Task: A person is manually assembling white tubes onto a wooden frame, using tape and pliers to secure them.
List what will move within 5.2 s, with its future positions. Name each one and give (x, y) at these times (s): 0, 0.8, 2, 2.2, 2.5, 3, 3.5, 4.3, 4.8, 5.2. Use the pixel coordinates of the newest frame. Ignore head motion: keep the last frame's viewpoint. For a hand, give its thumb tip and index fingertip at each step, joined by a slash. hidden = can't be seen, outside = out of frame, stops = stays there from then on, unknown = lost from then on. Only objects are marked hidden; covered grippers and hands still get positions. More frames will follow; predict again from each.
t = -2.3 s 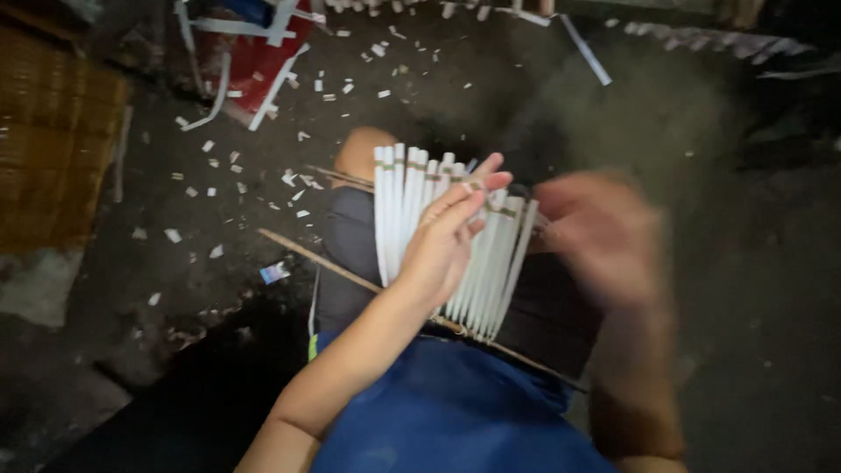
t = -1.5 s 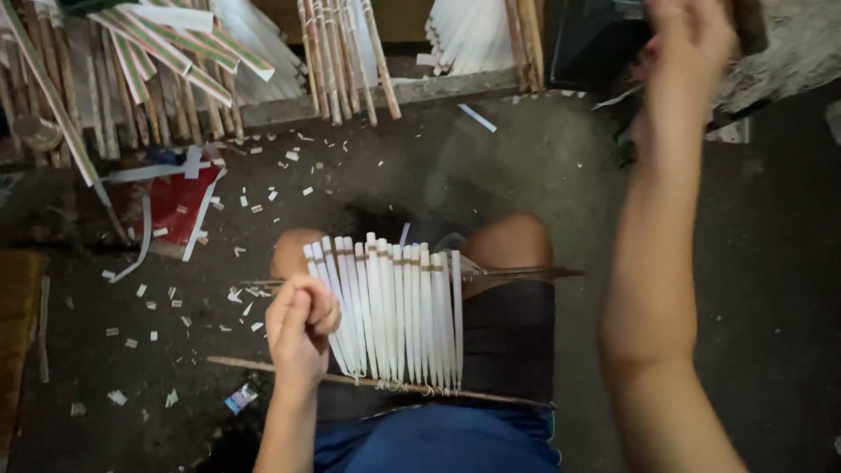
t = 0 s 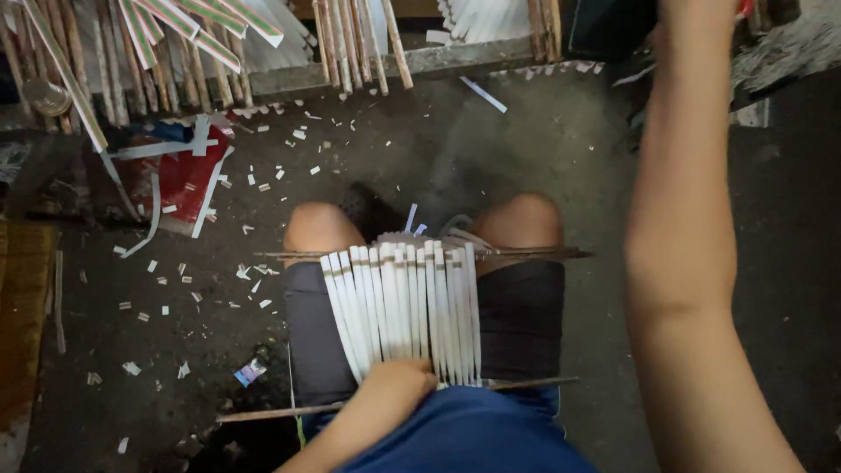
wooden stick strung with white candles: (405, 313) (405, 313) (396, 304) (399, 297) (402, 298) (402, 295) (405, 292) (414, 290) (399, 300) (401, 294)
small striped paper label: hidden (387, 267) (505, 251) (502, 246) (493, 251) (472, 275) (479, 283) hidden hidden hidden
small striped paper label: hidden hidden hidden hidden hidden hidden hidden (428, 269) (526, 247) (508, 246)
left hand: (429, 394)/(426, 389) (362, 227)/(381, 196) (467, 302)/(462, 258) (473, 291)/(479, 237) (489, 281)/(486, 252) (484, 293)/(475, 270) (477, 283)/(485, 265) (410, 244)/(431, 236) (474, 281)/(470, 240) (483, 292)/(488, 246)
right hand: outside (404, 268)/(407, 281) (518, 251)/(524, 249) (515, 246)/(523, 244) (498, 247)/(502, 240) (481, 271)/(490, 268) (453, 300)/(465, 211) (440, 272)/(444, 230) (542, 249)/(530, 241) (521, 249)/(524, 235)

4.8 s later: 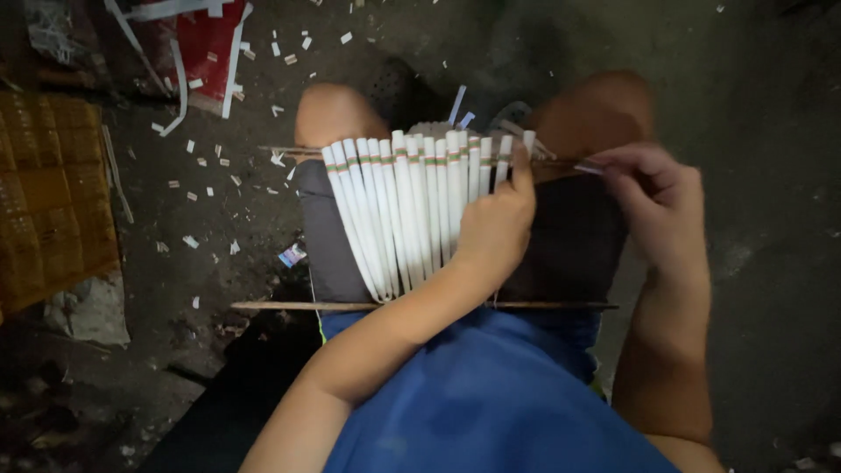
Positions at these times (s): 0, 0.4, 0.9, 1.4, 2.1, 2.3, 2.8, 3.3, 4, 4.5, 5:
wooden stick strung with white candles: (420, 217) (419, 213) (420, 211) (420, 212) (429, 218) (422, 202) (380, 154) hidden outside outside outside
small striped paper label: (589, 167) (564, 164) (544, 178) (516, 203) hidden hidden hidden hidden hidden hidden hidden
left hand: (514, 201)/(515, 148) (522, 218)/(537, 161) (551, 197)/(537, 162) (523, 209)/(534, 191) (178, 260)/(215, 229) (104, 384)/(206, 304) (376, 219)/(313, 46) (364, 153)/(373, 168) (414, 184)/(419, 190) (395, 176)/(386, 169) (388, 176)/(375, 160)
right hand: (611, 172)/(597, 160) (581, 170)/(590, 150) (543, 180)/(552, 169) (517, 211)/(531, 170) (506, 307)/(515, 300) (539, 288)/(540, 279) (520, 181)/(533, 181) unknown

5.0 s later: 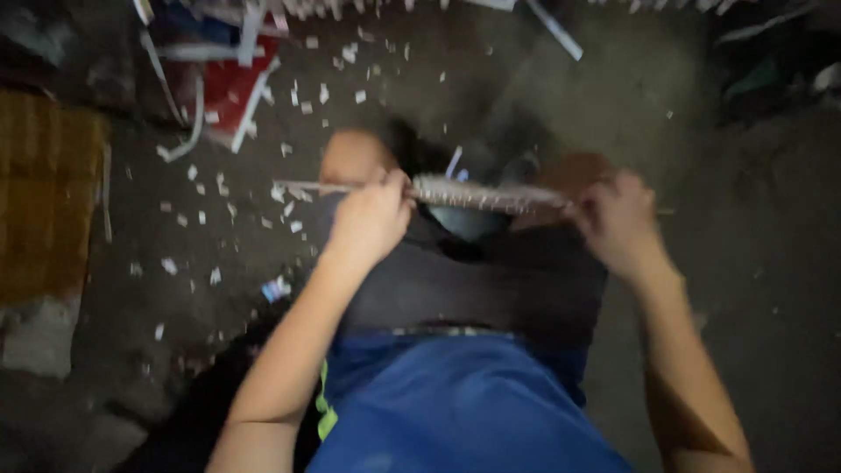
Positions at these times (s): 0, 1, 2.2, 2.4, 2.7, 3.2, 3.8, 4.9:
wooden stick strung with white candles: (484, 197) (479, 263) (479, 263) (479, 263) (479, 263) (479, 263) (474, 255) (465, 256)
small striped paper label: hidden hidden hidden hidden hidden hidden (441, 172) (393, 222)
left hand: (412, 207)/(401, 191) (417, 228)/(400, 216) (395, 232)/(395, 219) (391, 231)/(392, 216) (363, 209)/(363, 194) (359, 186)/(385, 151) (406, 223)/(396, 195) (411, 233)/(402, 209)
right hand: (568, 215)/(584, 205) outside outside outside outside (391, 225)/(407, 230) (451, 182)/(458, 191) (404, 215)/(413, 210)

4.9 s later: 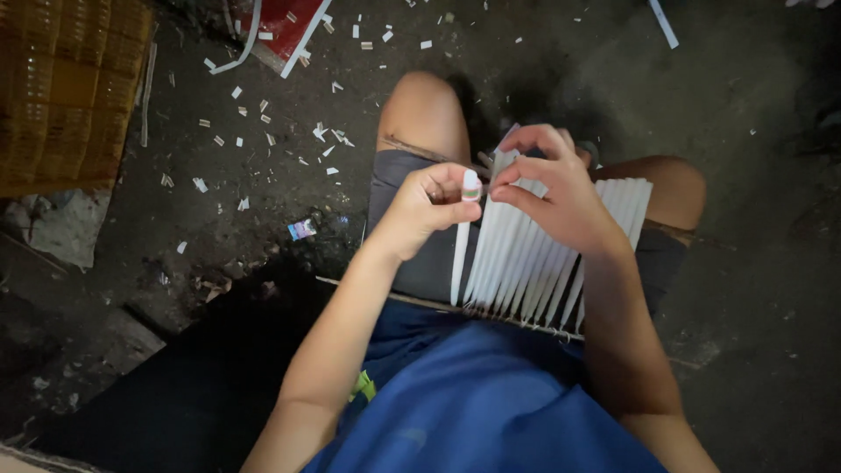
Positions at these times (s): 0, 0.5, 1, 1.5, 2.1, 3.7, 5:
small striped paper label: (470, 194) (470, 184) (469, 173) (469, 160) stops
small striped paper label: hidden hidden hidden (550, 149) (517, 172) (495, 154) (495, 154)
left hand: (485, 210)/(480, 182) (487, 203)/(499, 183) (412, 165)/(426, 124) (491, 202)/(501, 186) (509, 207)/(503, 174) (423, 169)/(413, 175) (457, 186)/(450, 189)
right hand: (489, 191)/(500, 187) (453, 215)/(488, 103) (444, 209)/(445, 135) (551, 161)/(541, 157) (532, 179)/(538, 166) unknown

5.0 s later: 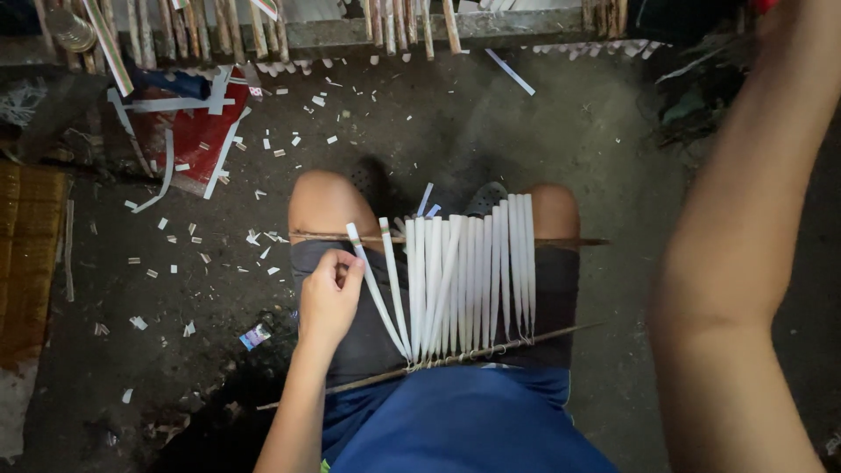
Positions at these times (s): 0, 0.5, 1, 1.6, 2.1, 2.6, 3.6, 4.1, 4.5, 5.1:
wooden stick strung with white candles: (460, 282) (460, 282) (460, 282) (460, 282) (448, 283) (451, 282) (444, 286) (436, 277) (436, 277) (453, 273)
small striped paper label: hidden hidden hidden (364, 242) (437, 221) (421, 236) (391, 271) (389, 262) (388, 254) (387, 242)
small striped paper label: hidden hidden hidden hidden hidden hidden hidden (350, 290) (356, 278) (466, 222)
left hand: (359, 263)/(356, 267) (359, 263)/(356, 267) (354, 254)/(352, 250) (343, 238)/(369, 213) (403, 265)/(409, 253) (412, 273)/(405, 237) (405, 280)/(403, 261) (319, 253)/(323, 220) (316, 254)/(349, 241) (418, 270)/(413, 231)

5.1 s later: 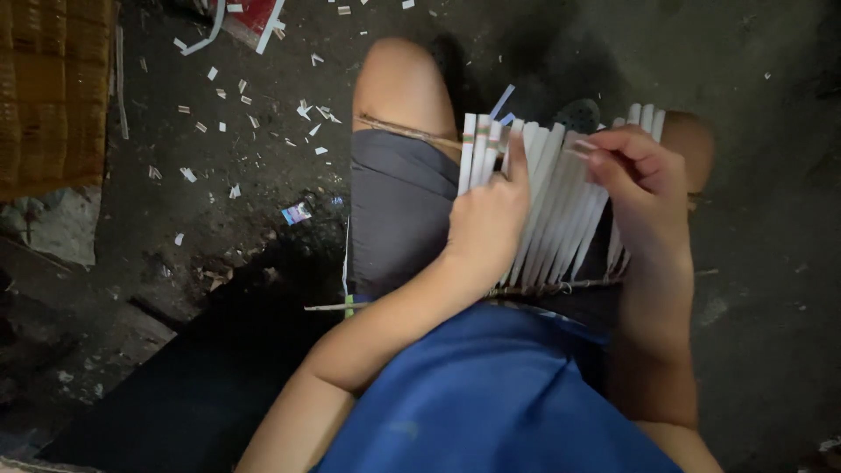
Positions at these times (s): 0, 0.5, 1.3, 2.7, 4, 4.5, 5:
wooden stick strung with white candles: (552, 208) (545, 204) (534, 193) (523, 194) (524, 240) (515, 226) (519, 214)
small striped paper label: (582, 146) (535, 148) (448, 167) (473, 157) (499, 167) stops
left hand: (502, 192)/(509, 143) (514, 188)/(516, 144) (481, 199)/(475, 167) (487, 177)/(485, 153) (435, 190)/(447, 146) (450, 153)/(450, 139) (448, 140)/(446, 132)
right hand: (591, 152)/(589, 149) (546, 152)/(560, 139) (557, 143)/(557, 136) (489, 150)/(499, 146) (694, 252)/(725, 226) (661, 284)/(700, 257) (660, 222)/(685, 176)

